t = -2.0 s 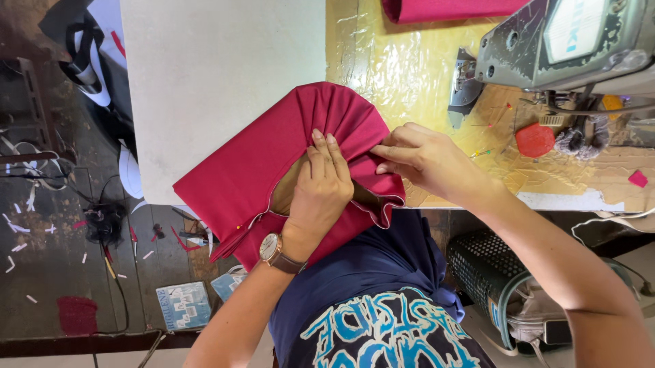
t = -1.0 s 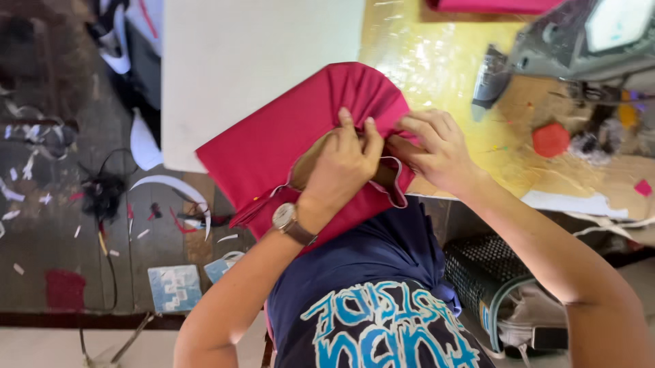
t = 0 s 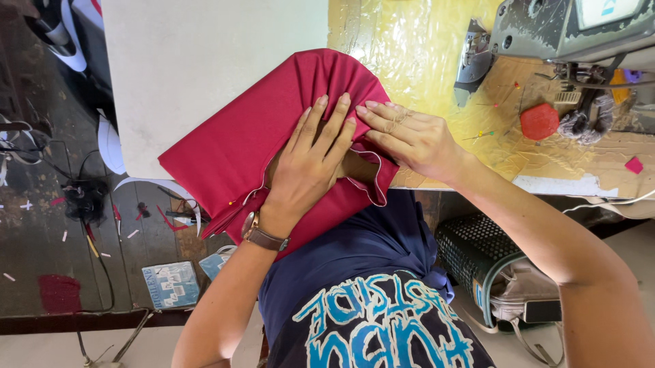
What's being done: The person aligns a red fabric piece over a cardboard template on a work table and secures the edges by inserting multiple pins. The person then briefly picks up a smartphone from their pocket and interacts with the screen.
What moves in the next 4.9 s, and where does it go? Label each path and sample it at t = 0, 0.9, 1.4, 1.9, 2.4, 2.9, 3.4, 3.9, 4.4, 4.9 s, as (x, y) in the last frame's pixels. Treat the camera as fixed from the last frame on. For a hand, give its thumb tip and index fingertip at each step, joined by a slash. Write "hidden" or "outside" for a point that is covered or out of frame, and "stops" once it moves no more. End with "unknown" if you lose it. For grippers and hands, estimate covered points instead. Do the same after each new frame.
red fabric piece: (276, 148) (271, 142) (270, 142) (270, 138) (276, 141) (277, 143) (276, 139) stops
brown cardboard template: (312, 166) (314, 167) (313, 168) (277, 163) hidden hidden hidden hidden hidden (280, 159)
left hand: (347, 145)/(355, 114) (343, 149)/(355, 117) (352, 148)/(353, 117) (350, 143)/(353, 117) (345, 123)/(343, 94) (345, 121)/(341, 94) (337, 124)/(339, 96) (333, 127)/(336, 98) (333, 120)/(340, 100) (361, 128)/(352, 109)
right hand: (371, 138)/(365, 134) (366, 136)/(362, 132) (368, 140)/(372, 142) (383, 142)/(369, 135) (389, 162)/(390, 130) (379, 136)/(369, 122) (388, 131)/(363, 121) (373, 118)/(360, 116) (371, 118)/(369, 113) (369, 122)/(376, 134)

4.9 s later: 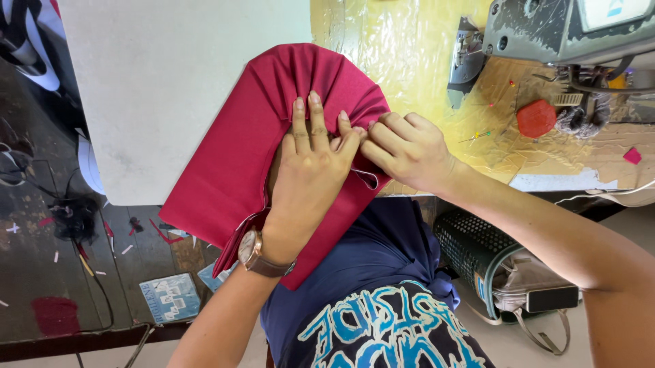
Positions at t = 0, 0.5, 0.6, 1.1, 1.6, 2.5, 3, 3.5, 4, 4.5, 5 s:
red fabric piece: (271, 153) (274, 153) (272, 153) (274, 153) (266, 158) (275, 169) (243, 155) (237, 152) (240, 140) (235, 144) (226, 156)
brown cardboard template: (273, 177) (278, 172) (277, 172) (276, 175) (274, 178) (309, 172) (273, 171) (236, 169) (242, 160) (235, 162) (221, 168)
left hand: (357, 139)/(346, 119) (344, 140)/(347, 116) (342, 140)/(347, 116) (339, 141)/(347, 115) (342, 140)/(344, 116) (302, 120)/(323, 95) (318, 134)/(302, 93) (315, 136)/(309, 96) (314, 142)/(316, 111) (312, 141)/(312, 110) (302, 139)/(302, 109)
right hand: (364, 133)/(373, 145) (391, 146)/(372, 140) (397, 140)/(378, 130) (382, 144)/(355, 123) (379, 143)/(344, 110) (377, 144)/(344, 110) (354, 153)/(335, 114) (337, 167)/(327, 126) (333, 179)/(332, 139) (534, 104)/(541, 95) (528, 76)/(531, 80)

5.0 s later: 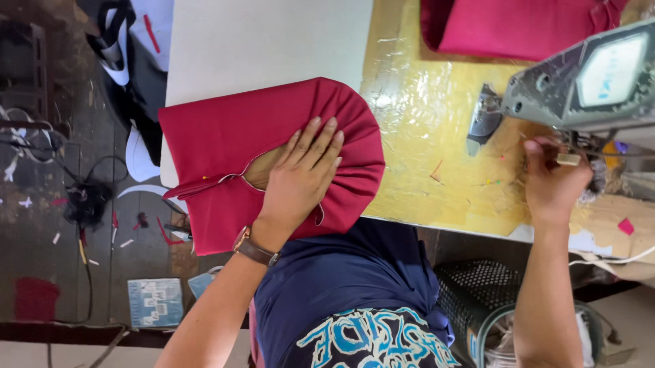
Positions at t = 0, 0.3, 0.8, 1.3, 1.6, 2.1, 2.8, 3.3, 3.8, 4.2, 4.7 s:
red fabric piece: (271, 158) (265, 159) (255, 156) (275, 161) (284, 157) (273, 159) (265, 164) (261, 161) (257, 160) (284, 157) (270, 156)
red-headed pin: hidden hidden hidden hidden hidden hidden (359, 122) (341, 121) stops
left hand: (337, 157)/(342, 132) (334, 158)/(339, 133) (324, 159)/(333, 137) (349, 165)/(355, 143) (345, 160)/(354, 141) (340, 157)/(341, 138) (338, 159)/(336, 139) (334, 158)/(333, 140) (331, 155)/(335, 136) (345, 157)/(347, 142) (333, 149)/(331, 136)
right hand: (533, 143)/(535, 146) (504, 169)/(503, 174) (325, 100)/(330, 104) (327, 109)/(332, 102) (476, 159)/(479, 155) (522, 146)/(528, 137) (371, 119)/(371, 125) (340, 112)/(340, 117) (343, 109)/(335, 118) (460, 166)/(463, 153) (500, 148)/(503, 149)

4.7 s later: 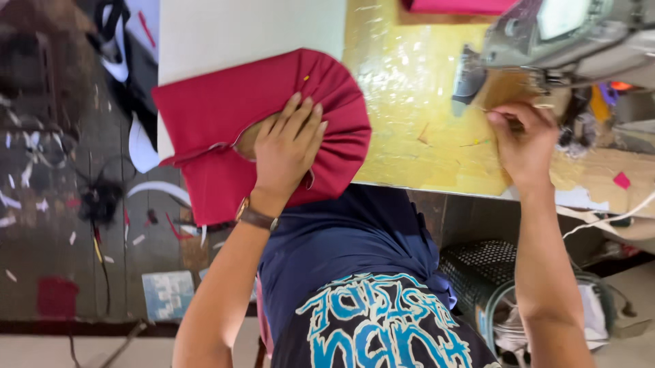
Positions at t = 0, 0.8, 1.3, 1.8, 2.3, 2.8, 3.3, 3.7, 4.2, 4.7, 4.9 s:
red fabric piece: (261, 133) (251, 144) (273, 131) (269, 134) (269, 136) (260, 139) stops
brown cardboard template: (249, 141) (257, 143) (266, 141) (260, 144) (257, 147) stops
pink-headed pin: (489, 112) (323, 98) (337, 100) stops
green-headed pin: hidden hidden hidden (494, 147) (421, 128) (340, 106) (336, 109) (335, 109) stops
left hand: (321, 122)/(319, 109) (324, 125)/(319, 111) (336, 128)/(333, 115) (332, 128)/(328, 116) stops
right hand: (489, 112)/(492, 113) (329, 92)/(336, 100) (454, 129)/(455, 120) (493, 146)/(502, 141) (491, 140)/(493, 141) (340, 104)/(345, 99) (333, 106)/(338, 104) (332, 107)/(337, 106) (330, 108)/(336, 105) stops

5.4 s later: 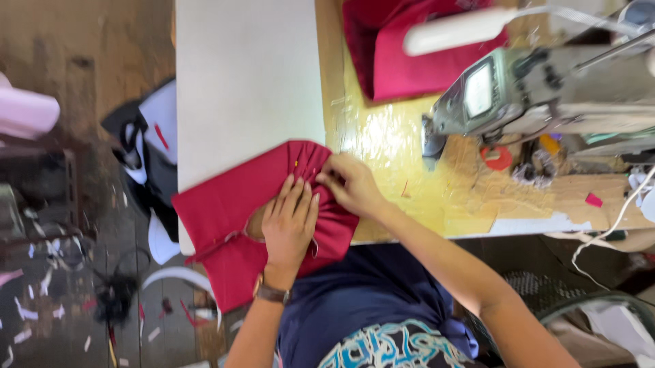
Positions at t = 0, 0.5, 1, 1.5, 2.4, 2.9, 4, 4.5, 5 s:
red fabric piece: (261, 213) (270, 217) (277, 222) (275, 214) (274, 211) (273, 210) stops
brown cardboard template: (256, 223) (259, 226) (271, 223) (269, 222) (273, 216) (273, 215) (273, 211) (290, 208) (283, 208)
left hand: (316, 193)/(309, 182) (316, 197)/(310, 187) (331, 194)/(326, 181) (329, 194)/(323, 184) (336, 210)/(332, 194) (336, 220)/(333, 194) (334, 217)/(332, 192) (336, 238)/(320, 224) (334, 218)/(324, 191)
right hand: (317, 175)/(321, 173) (427, 12)/outside (350, 206)/(336, 184) (342, 215)/(330, 184) (344, 218)/(334, 185) (342, 200)/(341, 198) (341, 207)/(339, 200) stops

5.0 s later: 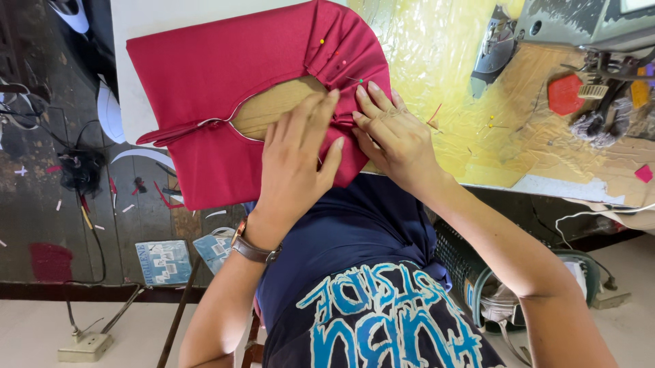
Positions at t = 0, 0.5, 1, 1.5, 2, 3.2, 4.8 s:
red fabric piece: (258, 102) (257, 104) (253, 110) (253, 108) (252, 108) (270, 98) (298, 114)
brown cardboard template: (271, 109) (263, 114) (266, 115) (266, 116) (267, 115) (269, 103) (290, 108)
green-headed pin: (358, 81) (358, 81) (349, 77) (352, 75) (343, 79) (347, 70) hidden
left hand: (339, 137)/(334, 97) (342, 126)/(336, 85) (342, 125)/(333, 87) (344, 125)/(334, 86) (344, 126)/(336, 93) (347, 118)/(339, 78) (363, 84)/(370, 30)
right hand: (352, 126)/(351, 116) (351, 126)/(349, 116) (346, 76)/(347, 70) (348, 69)/(349, 71) (337, 76)/(342, 77) (396, 119)/(394, 107) unknown

